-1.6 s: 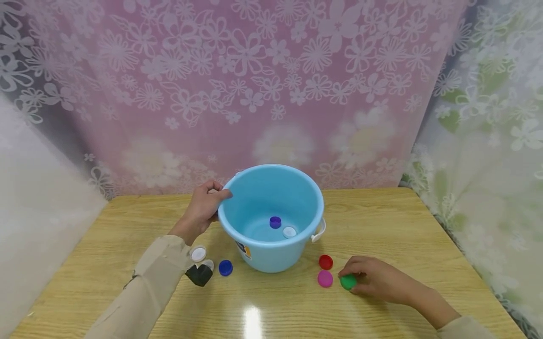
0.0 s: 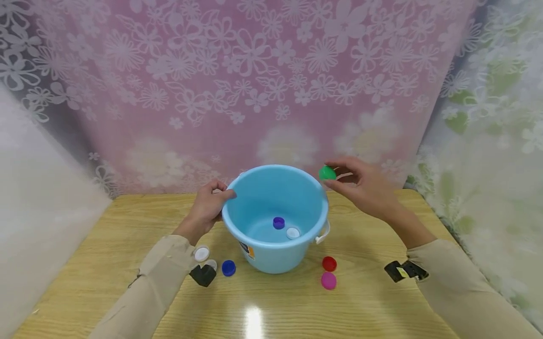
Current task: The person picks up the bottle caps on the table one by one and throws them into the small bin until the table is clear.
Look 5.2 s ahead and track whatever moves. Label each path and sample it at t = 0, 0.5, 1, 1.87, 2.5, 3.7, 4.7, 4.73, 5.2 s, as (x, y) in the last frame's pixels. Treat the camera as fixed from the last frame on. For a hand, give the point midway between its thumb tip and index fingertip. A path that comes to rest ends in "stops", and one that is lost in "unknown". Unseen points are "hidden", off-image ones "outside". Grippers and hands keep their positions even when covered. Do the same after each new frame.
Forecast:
green bottle cap: (327, 174) (289, 180) (272, 188) (271, 204) (272, 207) (269, 221) stops
right hand: (331, 174) (292, 182) (275, 191) (275, 207) (275, 210) (275, 209) (336, 183) (341, 184) (345, 231)

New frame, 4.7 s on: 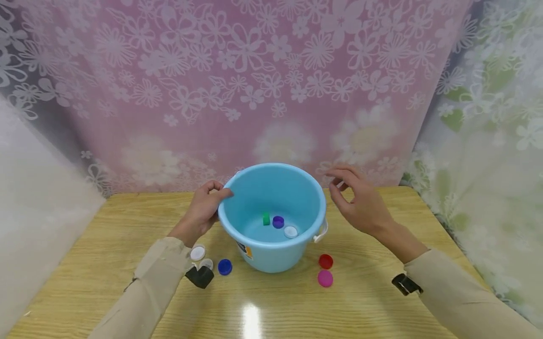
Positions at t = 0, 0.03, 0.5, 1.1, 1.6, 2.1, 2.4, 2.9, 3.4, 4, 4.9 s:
red bottle cap: (326, 262) (326, 262) (326, 262) (326, 262) (326, 264) (327, 265) (333, 250) (346, 209) (331, 174) (283, 184) (264, 203)
right hand: (333, 181) (338, 182) (342, 229) (330, 263) (328, 268) (329, 267) (335, 251) (350, 210) (334, 178) (288, 188) (268, 206)

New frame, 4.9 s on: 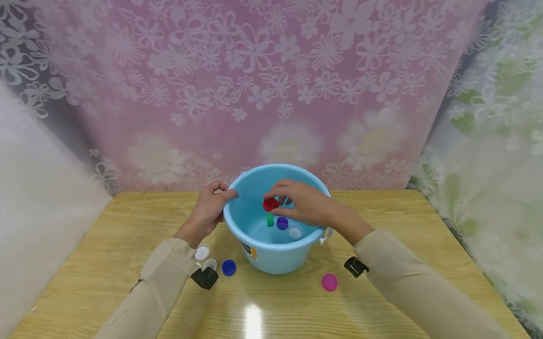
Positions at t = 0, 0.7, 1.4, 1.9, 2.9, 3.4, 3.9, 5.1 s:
red bottle cap: (271, 204) (271, 209) (275, 238) stops
pink bottle cap: (329, 282) (329, 282) (329, 282) (329, 282) (329, 282) (332, 285) (332, 285) (372, 188)
right hand: (274, 208) (274, 214) (275, 214) (284, 192) (339, 262) (330, 289) (330, 290) (372, 192)

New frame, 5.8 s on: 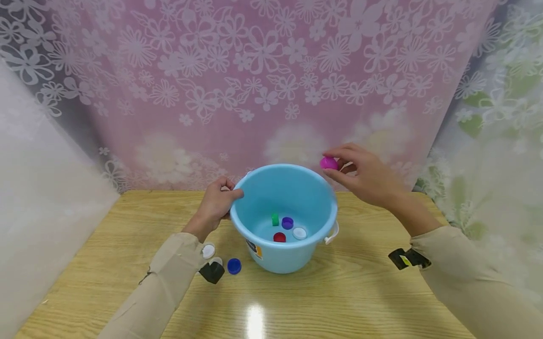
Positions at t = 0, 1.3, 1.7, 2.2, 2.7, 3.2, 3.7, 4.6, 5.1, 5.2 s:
pink bottle cap: (329, 164) (279, 196) (281, 205) (282, 206) (259, 233) hidden hidden hidden hidden hidden
right hand: (329, 166) (279, 199) (281, 209) (282, 210) (281, 204) (302, 171) (327, 177) (325, 184) (327, 188) (327, 188)

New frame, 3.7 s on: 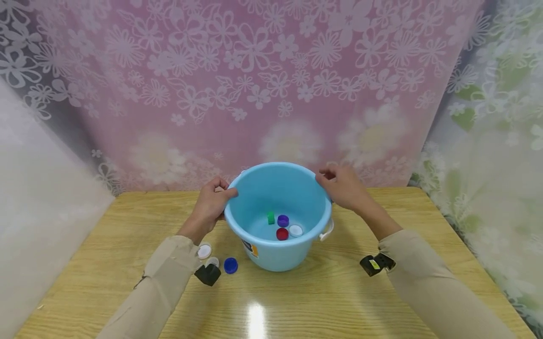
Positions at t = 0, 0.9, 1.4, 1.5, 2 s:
right hand: (321, 174) (319, 182) (321, 185) stops

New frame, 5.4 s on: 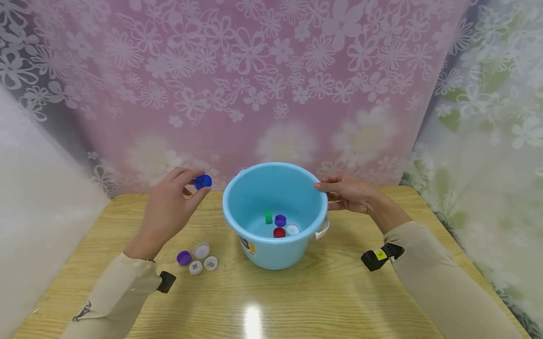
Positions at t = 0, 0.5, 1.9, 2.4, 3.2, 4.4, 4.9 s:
blue bottle cap: (203, 182) (244, 183) (254, 197) (255, 210) (268, 228) stops
left hand: (213, 181) (255, 184) (266, 200) (266, 200) (264, 190) (203, 234) (194, 252)

